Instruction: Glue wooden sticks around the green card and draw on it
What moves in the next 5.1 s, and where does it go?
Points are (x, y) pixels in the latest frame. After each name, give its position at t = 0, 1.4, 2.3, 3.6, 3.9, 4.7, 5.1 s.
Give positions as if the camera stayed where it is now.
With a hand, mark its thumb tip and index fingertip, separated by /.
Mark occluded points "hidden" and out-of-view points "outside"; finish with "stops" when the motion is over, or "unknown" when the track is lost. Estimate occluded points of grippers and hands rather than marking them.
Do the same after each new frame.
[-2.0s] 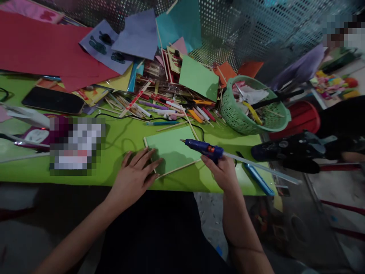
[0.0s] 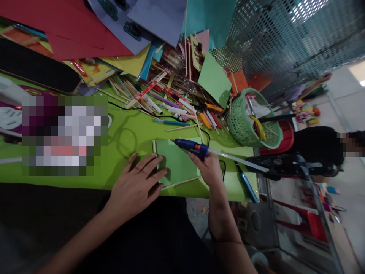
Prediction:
blue hot glue gun: (193, 148) (191, 149) (196, 148) (195, 148) (198, 148) (203, 148) (204, 148)
right hand: (190, 153)/(193, 157) (189, 154)/(192, 158) (195, 154)/(195, 157) (193, 154)/(195, 156) (195, 153)/(197, 156) (200, 153)/(200, 155) (202, 154)/(199, 151)

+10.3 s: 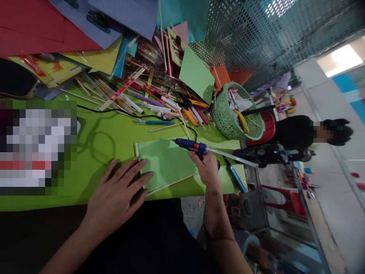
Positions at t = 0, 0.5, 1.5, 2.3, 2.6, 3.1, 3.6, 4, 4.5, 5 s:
left hand: (142, 187)/(152, 174) (142, 187)/(151, 174) (156, 186)/(162, 169) stops
right hand: (190, 151)/(192, 158) (190, 151)/(192, 159) (196, 156)/(196, 156) (191, 155)/(193, 159) (193, 155)/(195, 160) (194, 155)/(197, 159) stops

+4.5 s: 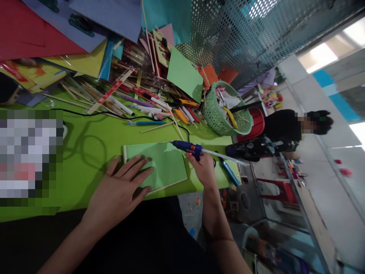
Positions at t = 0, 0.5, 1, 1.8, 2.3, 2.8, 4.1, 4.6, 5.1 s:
blue hot glue gun: (189, 148) (189, 148) (194, 148) (195, 148) (196, 148) (190, 149) (201, 147) (216, 141) (211, 142)
left hand: (148, 186)/(154, 169) (148, 186)/(154, 169) (148, 186)/(153, 170) (148, 186)/(154, 170) (147, 187)/(153, 169) (148, 186)/(153, 169) (147, 186)/(152, 169) (132, 180)/(153, 172) (116, 161)/(131, 147)
right hand: (188, 153)/(189, 158) (188, 153)/(189, 158) (193, 151)/(193, 155) (194, 151)/(194, 156) (194, 151)/(194, 154) (190, 153)/(191, 158) (199, 152)/(197, 157) (214, 149)/(211, 148) (215, 153)/(214, 157)

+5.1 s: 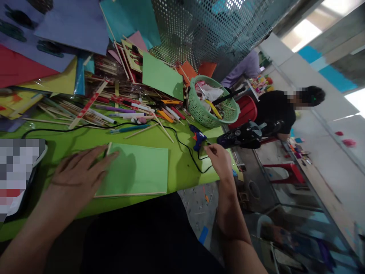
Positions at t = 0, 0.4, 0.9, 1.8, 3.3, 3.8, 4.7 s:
green card edged with wooden sticks: (136, 170) (137, 176) (120, 180) hidden (138, 169) (148, 153) (147, 153)
thin wooden stick: (163, 127) (163, 127) (168, 121) (173, 139) (170, 153) (152, 168) (153, 172)
left hand: (101, 170)/(116, 155) (101, 174)/(106, 164) (130, 147)/(136, 148) unknown
right hand: (203, 147)/(204, 150) (171, 136)/(170, 135) (182, 138)/(180, 139) (188, 149)/(186, 150) (184, 154)/(182, 155) (175, 161)/(173, 163) (175, 162)/(171, 165)

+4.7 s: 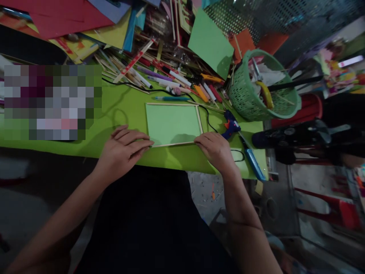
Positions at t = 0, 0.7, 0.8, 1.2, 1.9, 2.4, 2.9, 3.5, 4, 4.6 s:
left hand: (145, 147)/(153, 145) (146, 148)/(153, 145) (146, 147)/(153, 144) (148, 146)/(152, 143) (147, 145)/(151, 142) (148, 153)/(158, 144) (149, 155)/(160, 143) (149, 154)/(162, 141) (145, 154)/(155, 142) (148, 154)/(157, 143)
right hand: (199, 141)/(193, 143) (210, 138)/(205, 137) (212, 138)/(207, 138) (203, 139)/(199, 140) (206, 140)/(201, 140) (200, 151)/(195, 141) (198, 152)/(193, 141) (198, 152)/(193, 140) (199, 154)/(196, 139) (185, 157)/(180, 141)

